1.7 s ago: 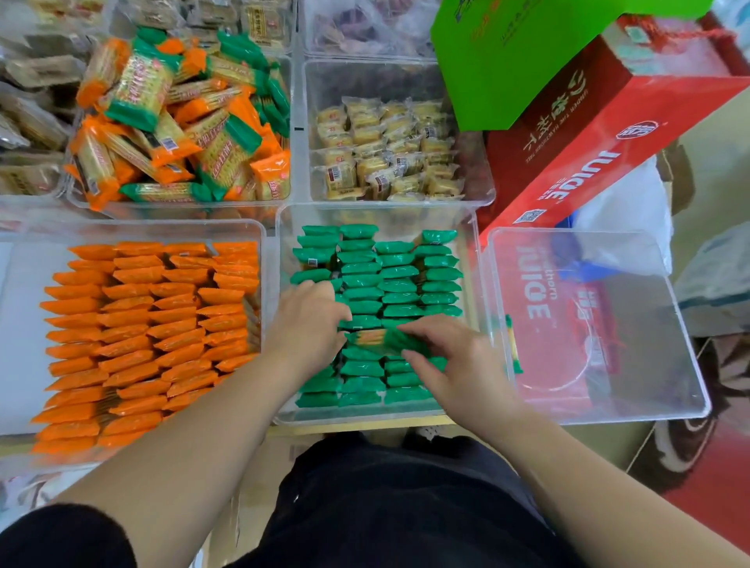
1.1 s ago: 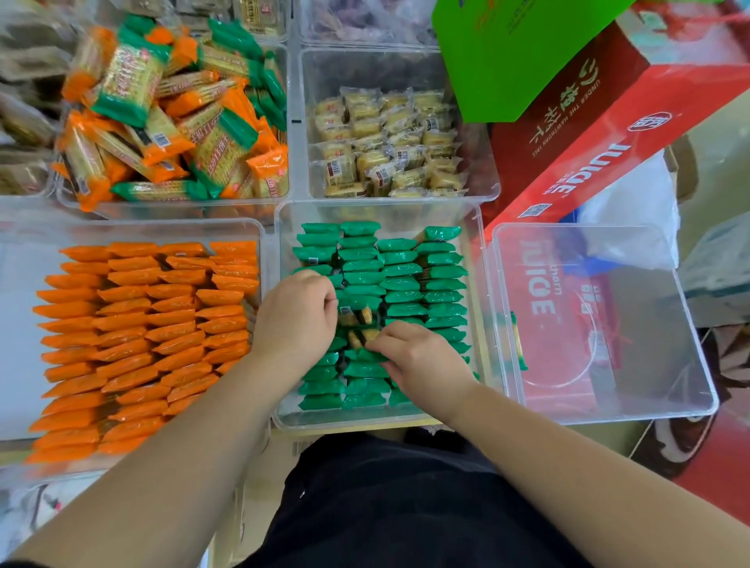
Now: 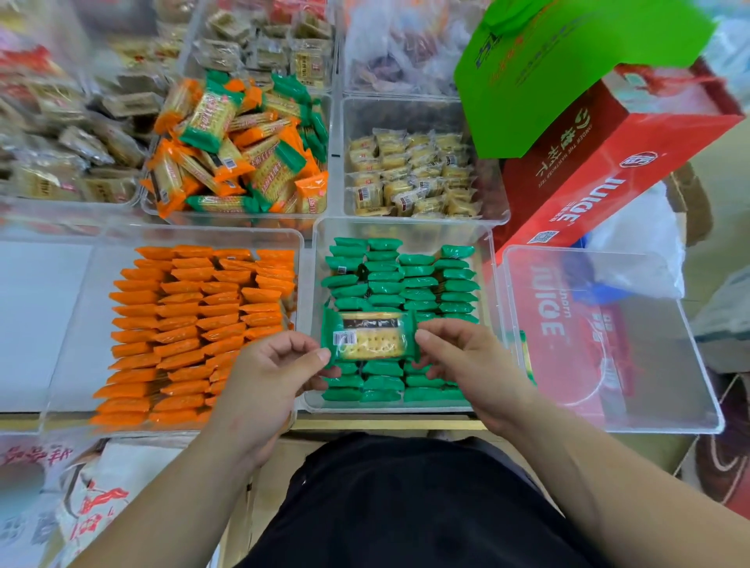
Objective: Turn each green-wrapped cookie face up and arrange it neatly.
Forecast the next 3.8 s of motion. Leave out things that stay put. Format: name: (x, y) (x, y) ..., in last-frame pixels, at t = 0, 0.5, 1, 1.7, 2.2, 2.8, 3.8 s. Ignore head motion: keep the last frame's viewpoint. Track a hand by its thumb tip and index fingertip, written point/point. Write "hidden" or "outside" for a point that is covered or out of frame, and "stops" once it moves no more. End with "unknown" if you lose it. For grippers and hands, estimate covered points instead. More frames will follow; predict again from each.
green-wrapped cracker packet: (369, 336) (387, 351) (390, 353) (393, 350) (412, 342) (411, 326) (379, 319)
left hand: (321, 357)/(322, 359) (338, 339)/(347, 352) (333, 343)/(340, 325) (340, 344)/(347, 357) (360, 342)/(371, 328) (378, 312)/(374, 306) (308, 329)/(302, 329)
right hand: (419, 337)/(408, 338) (438, 346)/(436, 354) (437, 353)/(439, 339) (441, 346)/(451, 362) (449, 334)/(458, 306) (433, 338)/(423, 316) (394, 348)/(387, 327)

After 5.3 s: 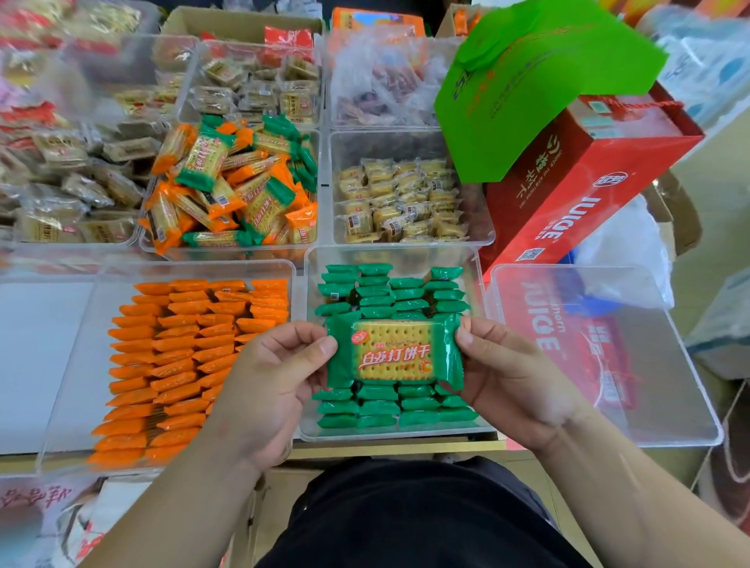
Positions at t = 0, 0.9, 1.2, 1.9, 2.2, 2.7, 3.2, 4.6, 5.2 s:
green-wrapped cracker packet: (394, 351) (378, 362) (381, 364) (381, 356) (393, 354) (402, 342) (405, 323) hidden hidden
green-wrapped cracker packet: hidden hidden hidden hidden hidden hidden hidden (337, 346) (390, 368)
left hand: (342, 347)/(336, 346) (328, 352)/(332, 353) (333, 359)/(334, 363) (344, 362)/(346, 367) (344, 355)/(346, 355) (351, 357)/(372, 336) (375, 324)/(367, 312) (299, 354)/(301, 357) (353, 367)/(349, 370)
right hand: (449, 338)/(422, 347) (414, 382)/(411, 370) (424, 348)/(433, 373) (428, 334)/(406, 352) (443, 334)/(430, 353) (424, 326)/(440, 307) (419, 323)/(427, 297) (384, 335)/(370, 333) (429, 371)/(446, 369)

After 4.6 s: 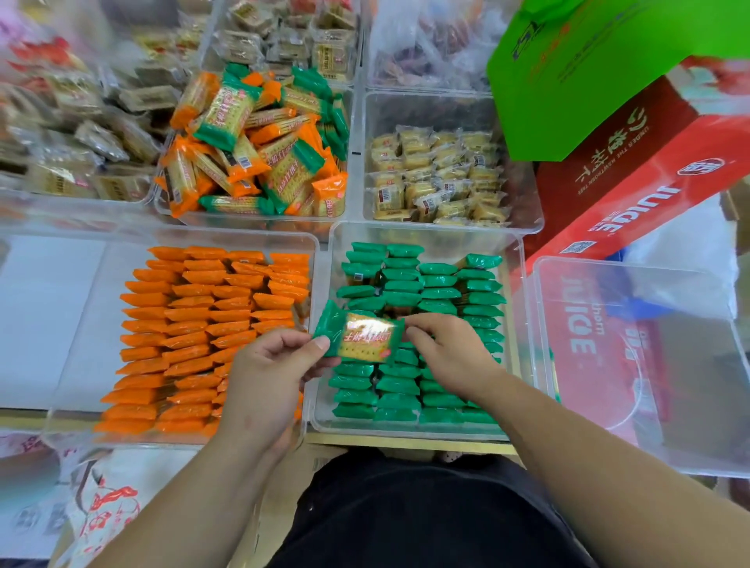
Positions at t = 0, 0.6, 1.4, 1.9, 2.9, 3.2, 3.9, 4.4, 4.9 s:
green-wrapped cracker packet: (361, 335) (425, 371) (490, 382) (497, 396) (454, 304) (432, 303) (400, 311) hidden hidden
green-wrapped cracker packet: hidden hidden hidden hidden hidden hidden (360, 262) (356, 325) (416, 344)
left hand: (320, 341)/(321, 345) (383, 367)/(376, 367) (436, 400)/(448, 403) (459, 402)/(441, 410) (388, 298)/(389, 280) (399, 297)/(394, 292) (339, 260)/(337, 264) (328, 331)/(325, 333) (373, 361)/(369, 349)
right hand: (412, 326)/(396, 322) (470, 380)/(490, 379) (540, 411)/(532, 381) (544, 374)/(569, 385) (473, 306)/(478, 289) (451, 322)/(449, 302) (415, 337)/(409, 323) (409, 332)/(397, 295) (461, 351)/(452, 349)

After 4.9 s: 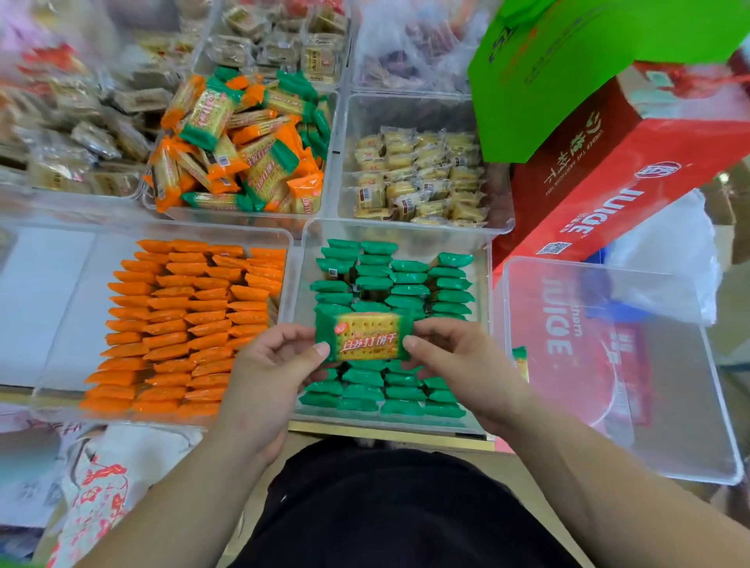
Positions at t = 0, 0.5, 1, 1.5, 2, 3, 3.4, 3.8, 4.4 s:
green-wrapped cracker packet: (366, 335) (472, 388) (502, 391) (492, 401) (453, 364) (374, 295) (373, 296) hidden hidden
green-wrapped cracker packet: hidden hidden hidden hidden hidden hidden hidden (350, 265) (362, 294)
left hand: (324, 350)/(320, 338) (437, 407)/(427, 400) (443, 401)/(458, 385) (443, 396)/(438, 407) (387, 371)/(404, 357) (364, 283)/(369, 270) (358, 272)/(357, 278) (326, 263)/(329, 264) (319, 304)/(320, 301)
right hand: (408, 343)/(399, 341) (516, 393)/(506, 389) (557, 399)/(556, 387) (542, 389)/(544, 391) (509, 342)/(486, 352) (397, 310)/(383, 290) (390, 313)/(379, 297) (392, 318)/(378, 297) (390, 313)/(398, 326)

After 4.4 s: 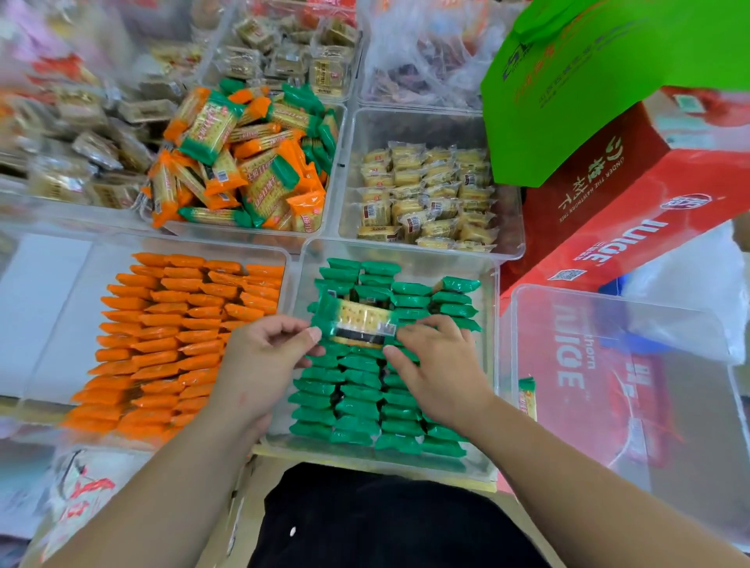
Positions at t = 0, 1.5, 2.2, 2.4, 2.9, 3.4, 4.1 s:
green-wrapped cracker packet: (359, 323) (474, 427) (446, 390) (434, 367) (399, 289) (382, 309) hidden
left hand: (311, 333)/(313, 330) (393, 448)/(420, 434) (379, 400)/(396, 391) (395, 379)/(396, 371) (351, 286)/(353, 274) (361, 288)/(361, 289) (297, 320)/(303, 320)
right hand: (387, 346)/(396, 357) (525, 429)/(521, 419) (511, 368)/(485, 374) (471, 364)/(474, 355) (420, 297)/(414, 279) (399, 334)/(386, 309) (382, 322)/(372, 291)

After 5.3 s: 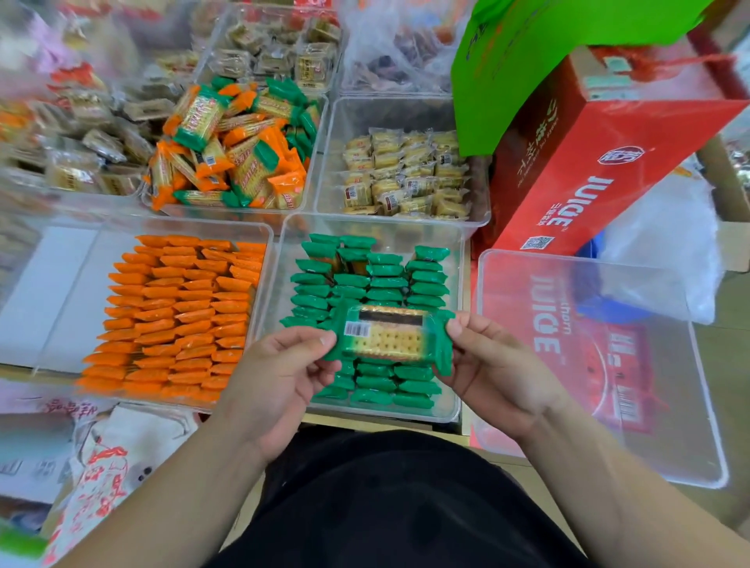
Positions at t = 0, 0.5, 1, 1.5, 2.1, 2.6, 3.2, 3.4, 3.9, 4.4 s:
green-wrapped cracker packet: (389, 335) (399, 326) (395, 332) (384, 319) (360, 250) (357, 267) hidden hidden hidden hidden
green-wrapped cracker packet: hidden hidden hidden hidden hidden hidden (303, 233) (307, 253) (344, 285) (388, 315)
left hand: (333, 342)/(334, 341) (331, 349)/(352, 323) (345, 328)/(336, 340) (341, 320)/(343, 321) (330, 249)/(337, 235) (341, 248)/(344, 245) (280, 239)/(278, 232) (278, 262)/(273, 259) (295, 297)/(290, 296) (332, 320)/(337, 327)
right hand: (445, 330)/(444, 333) (459, 341)/(446, 314) (447, 332)/(455, 337) (436, 289)/(419, 308) (374, 263)/(375, 244) (374, 283)/(369, 262) (358, 274)/(350, 264) (354, 280)/(347, 254) (387, 292)/(382, 298) (425, 329)/(426, 334)

